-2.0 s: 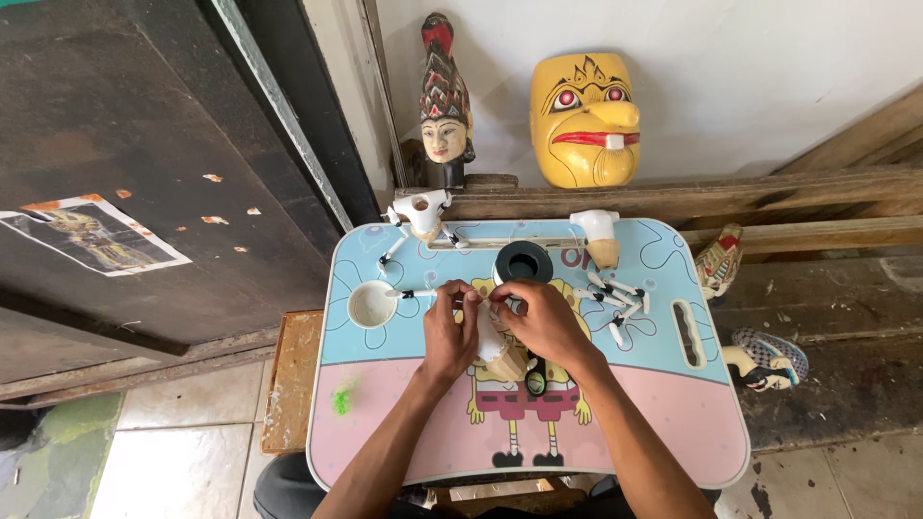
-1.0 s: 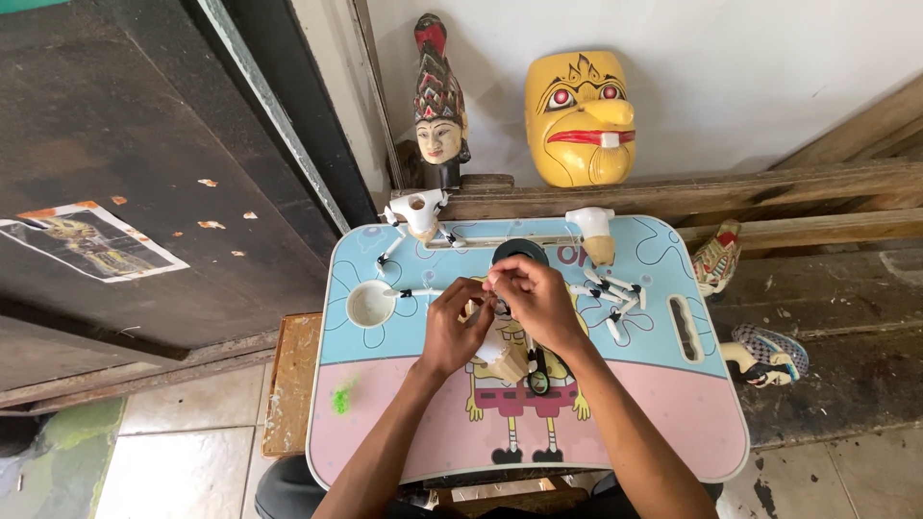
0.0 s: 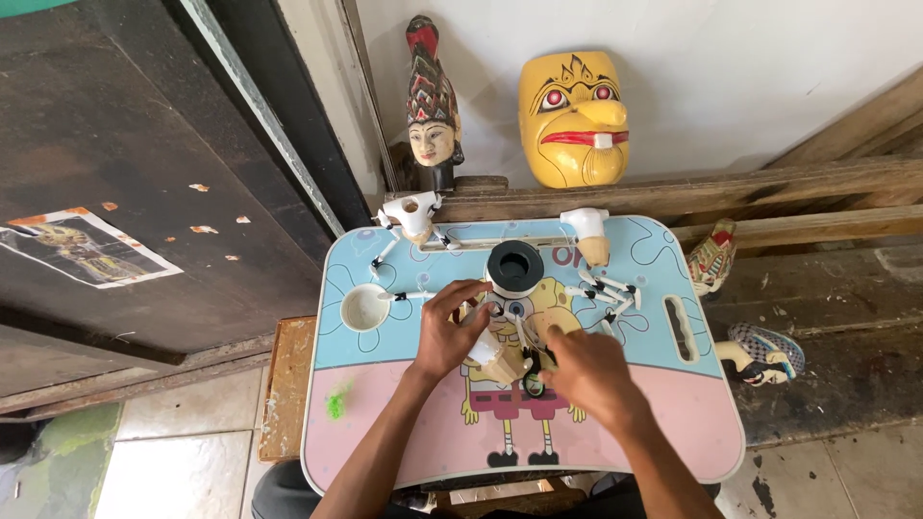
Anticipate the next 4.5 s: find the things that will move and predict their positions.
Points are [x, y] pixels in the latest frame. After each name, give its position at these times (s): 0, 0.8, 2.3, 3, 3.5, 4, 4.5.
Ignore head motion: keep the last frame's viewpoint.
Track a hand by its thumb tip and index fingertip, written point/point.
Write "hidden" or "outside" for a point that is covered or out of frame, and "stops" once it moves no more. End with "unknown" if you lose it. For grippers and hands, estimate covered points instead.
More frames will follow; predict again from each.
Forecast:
white and bare-wood puppet torso: [493, 356] [489, 357] [490, 358] [483, 339] stops
black-handled scissors: [534, 362] [561, 328] [550, 337] hidden hidden hidden hidden
left hand: [489, 306]/[492, 287] [484, 309]/[492, 283] [483, 309]/[488, 279] [457, 285]/[463, 276] stops
right hand: [542, 379]/[552, 357] [570, 355]/[575, 332] [569, 358]/[559, 335] [523, 293]/[525, 290] [520, 291]/[519, 275] [518, 292]/[517, 278] [517, 294]/[516, 283]

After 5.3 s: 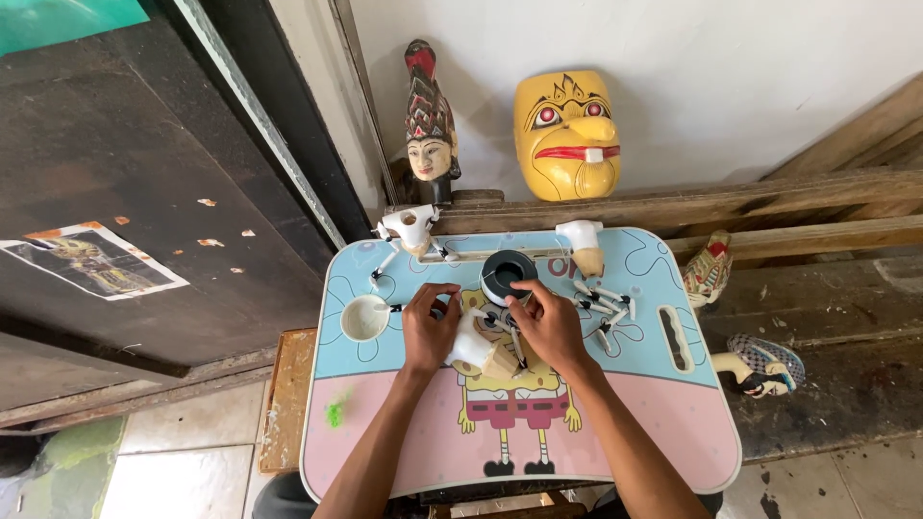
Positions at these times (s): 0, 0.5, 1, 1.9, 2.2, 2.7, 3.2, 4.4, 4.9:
white and bare-wood puppet torso: [479, 347] [479, 347] [479, 347] [479, 347] [479, 347] [479, 347] [484, 353] [493, 360] [494, 360]
thin white puppet arm with black joints: [513, 337] [513, 337] [513, 337] [513, 337] [513, 337] [513, 337] hidden [514, 358] [521, 363]
left hand: [454, 296]/[458, 291] [454, 296]/[458, 291] [455, 297]/[460, 292] [455, 297]/[460, 292] [455, 298]/[460, 293] [454, 295]/[459, 291] [463, 304]/[471, 297] [471, 334]/[487, 313] [476, 331]/[486, 314]
right hand: [511, 302]/[511, 292] [512, 302]/[512, 291] [511, 302]/[511, 292] [512, 302]/[511, 293] [512, 301]/[511, 291] [512, 301]/[511, 291] [498, 313]/[491, 298] [494, 316]/[493, 311] [485, 328]/[481, 317]

